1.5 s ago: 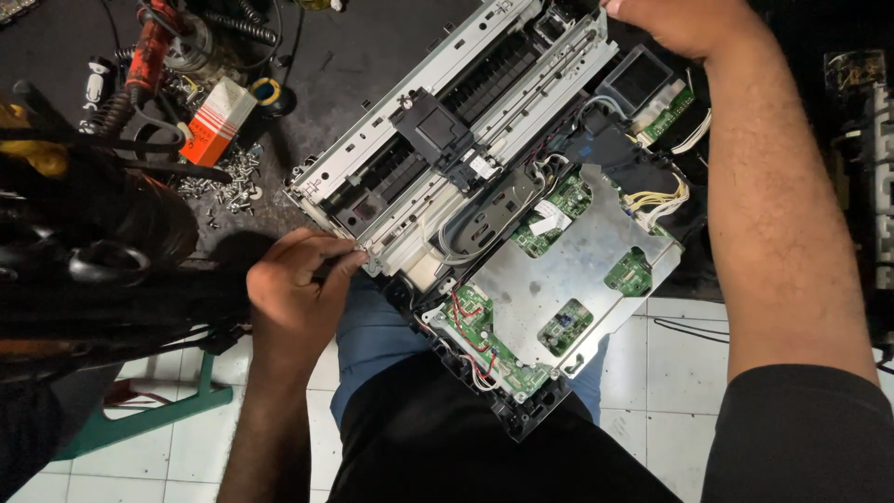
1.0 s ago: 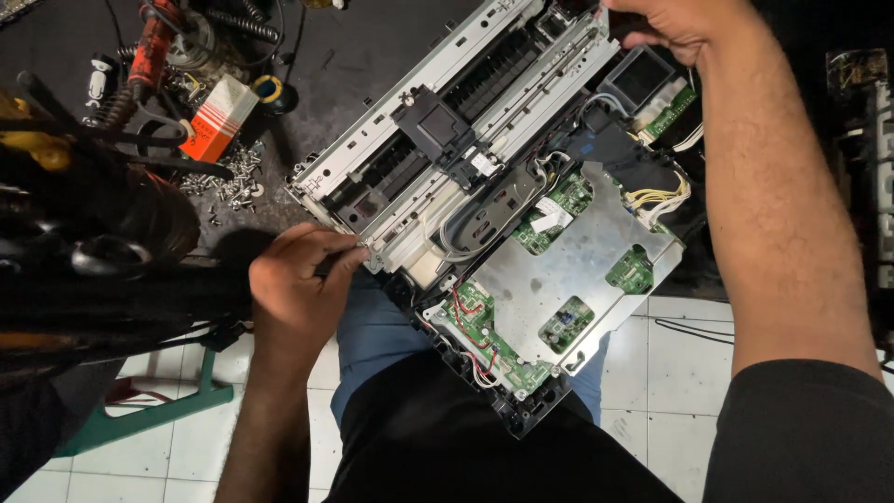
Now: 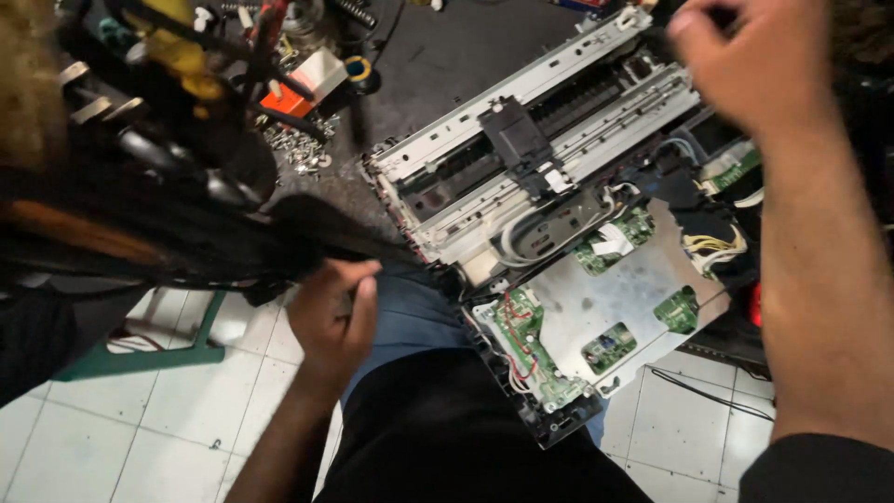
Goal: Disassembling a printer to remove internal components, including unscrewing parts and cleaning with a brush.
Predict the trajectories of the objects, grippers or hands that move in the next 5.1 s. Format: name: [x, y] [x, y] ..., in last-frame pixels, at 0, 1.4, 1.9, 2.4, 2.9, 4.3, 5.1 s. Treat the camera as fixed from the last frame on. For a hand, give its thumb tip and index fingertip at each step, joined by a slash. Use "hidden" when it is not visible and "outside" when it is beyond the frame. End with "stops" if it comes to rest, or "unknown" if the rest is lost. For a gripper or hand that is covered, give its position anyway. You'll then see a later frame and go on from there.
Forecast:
open printer chassis with circuit board: [566, 224] [566, 224] [566, 224] [566, 224] [563, 228] [568, 223] [604, 198]
black printhead carriage: [522, 145] [416, 185] [556, 105] [665, 47] [751, 156] stops
left hand: [366, 277]/[378, 268] [403, 333]/[406, 330] [401, 332]/[407, 328] [406, 330]/[410, 325] [463, 378]/[469, 359] [400, 329]/[394, 228] [390, 274]/[400, 202]
right hand: [679, 13]/[686, 6] [408, 215]/[481, 188] [547, 126]/[610, 100] [644, 64]/[686, 41] [873, 344]/[876, 309] [778, 385]/[774, 357] [689, 406]/[778, 341]

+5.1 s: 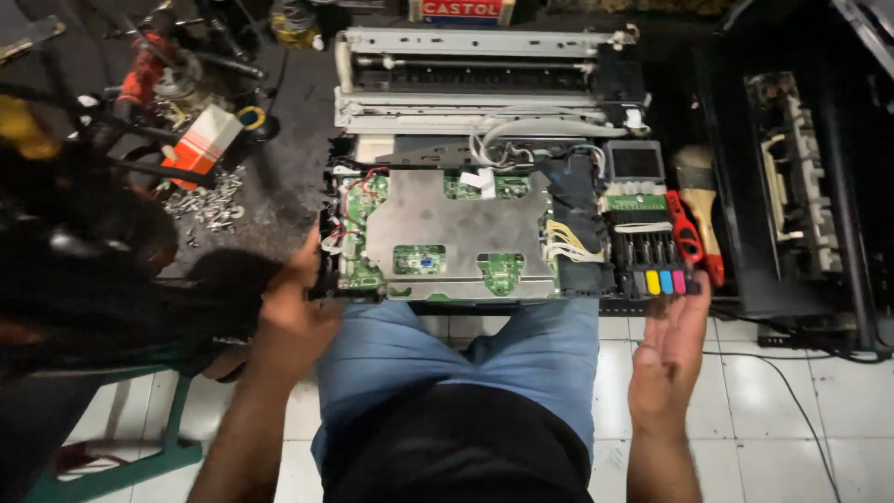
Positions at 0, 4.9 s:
left hand: [326, 302]/[316, 227] [277, 135]/[299, 135]
right hand: [639, 353]/[697, 266] [662, 292]/[620, 154]

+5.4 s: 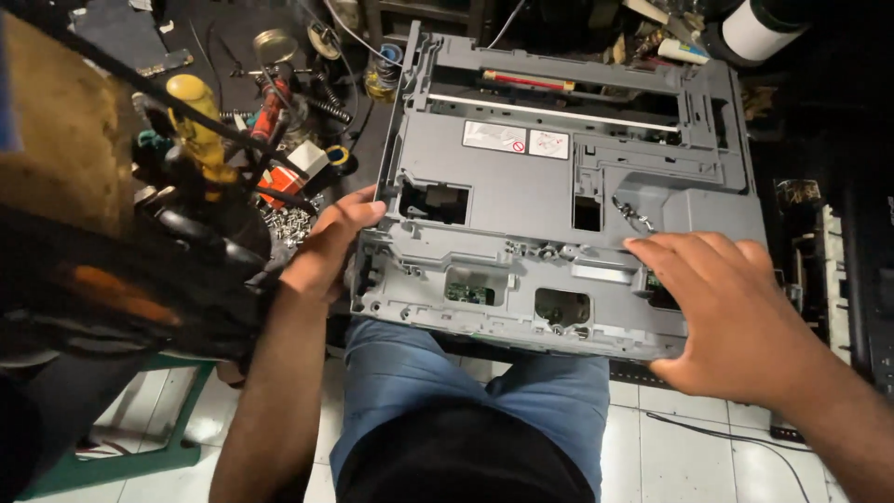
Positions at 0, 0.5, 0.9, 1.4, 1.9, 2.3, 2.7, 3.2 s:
gray plastic printer cover: [559, 196] [561, 209] [562, 214] [566, 212] [569, 211] [570, 215] [572, 213] [568, 208]
left hand: [378, 207]/[383, 186] [368, 214]/[366, 190] [367, 205]/[380, 202] [377, 204]/[390, 196] [355, 208]/[373, 188] [376, 200]/[387, 190] [386, 197]/[390, 196] [385, 191]/[377, 162]
right hand: [659, 357]/[632, 244] [805, 234]/[790, 205] [761, 250]/[755, 274] [753, 245]/[734, 246] [746, 251]/[740, 253] [757, 247]/[748, 249] [748, 254]/[745, 253] [747, 248]/[734, 252]

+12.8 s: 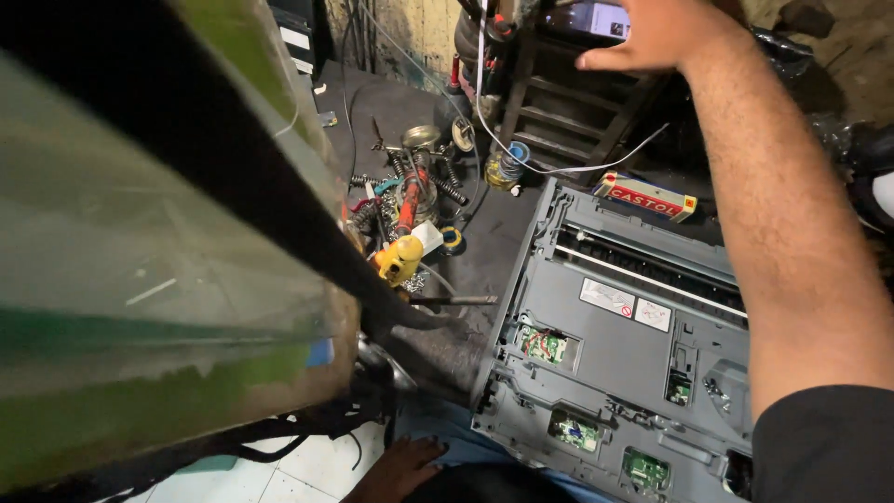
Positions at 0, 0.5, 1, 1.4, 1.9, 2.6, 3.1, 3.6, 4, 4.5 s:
left hand: [426, 477]/[445, 463] [431, 473]/[444, 452] [433, 465]/[446, 446] [454, 451]/[435, 421] [510, 462]/[503, 378] [496, 446]/[509, 393] [495, 448]/[508, 393] [497, 446]/[508, 392] [461, 394]/[478, 311] [509, 278]/[507, 243]
right hand: [583, 66]/outside [690, 309]/[662, 199] outside outside outside/[838, 415] [566, 56]/[572, 8] [555, 60]/[572, 1] unknown

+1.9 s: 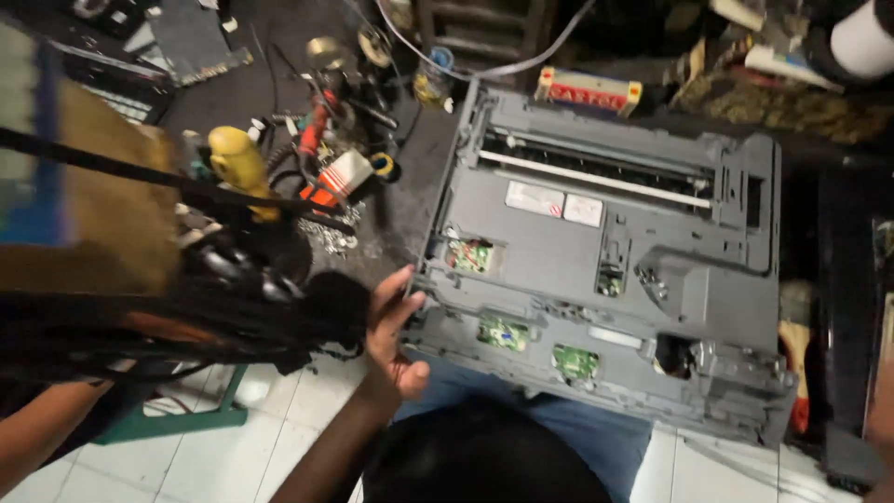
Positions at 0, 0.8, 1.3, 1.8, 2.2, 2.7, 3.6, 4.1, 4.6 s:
gray plastic printer cover: [598, 258] [598, 258] [598, 258] [598, 258] [598, 258] [597, 251] [596, 262] [575, 262] [575, 262]
left hand: [425, 374]/[418, 297] [411, 361]/[431, 312] [405, 361]/[427, 311] [410, 360]/[428, 310] [363, 314]/[394, 235] [447, 205]/[444, 170] [417, 254]/[423, 204] [398, 328]/[416, 271] [392, 338]/[433, 311]
right hand: [866, 250]/[787, 296] outside outside unknown

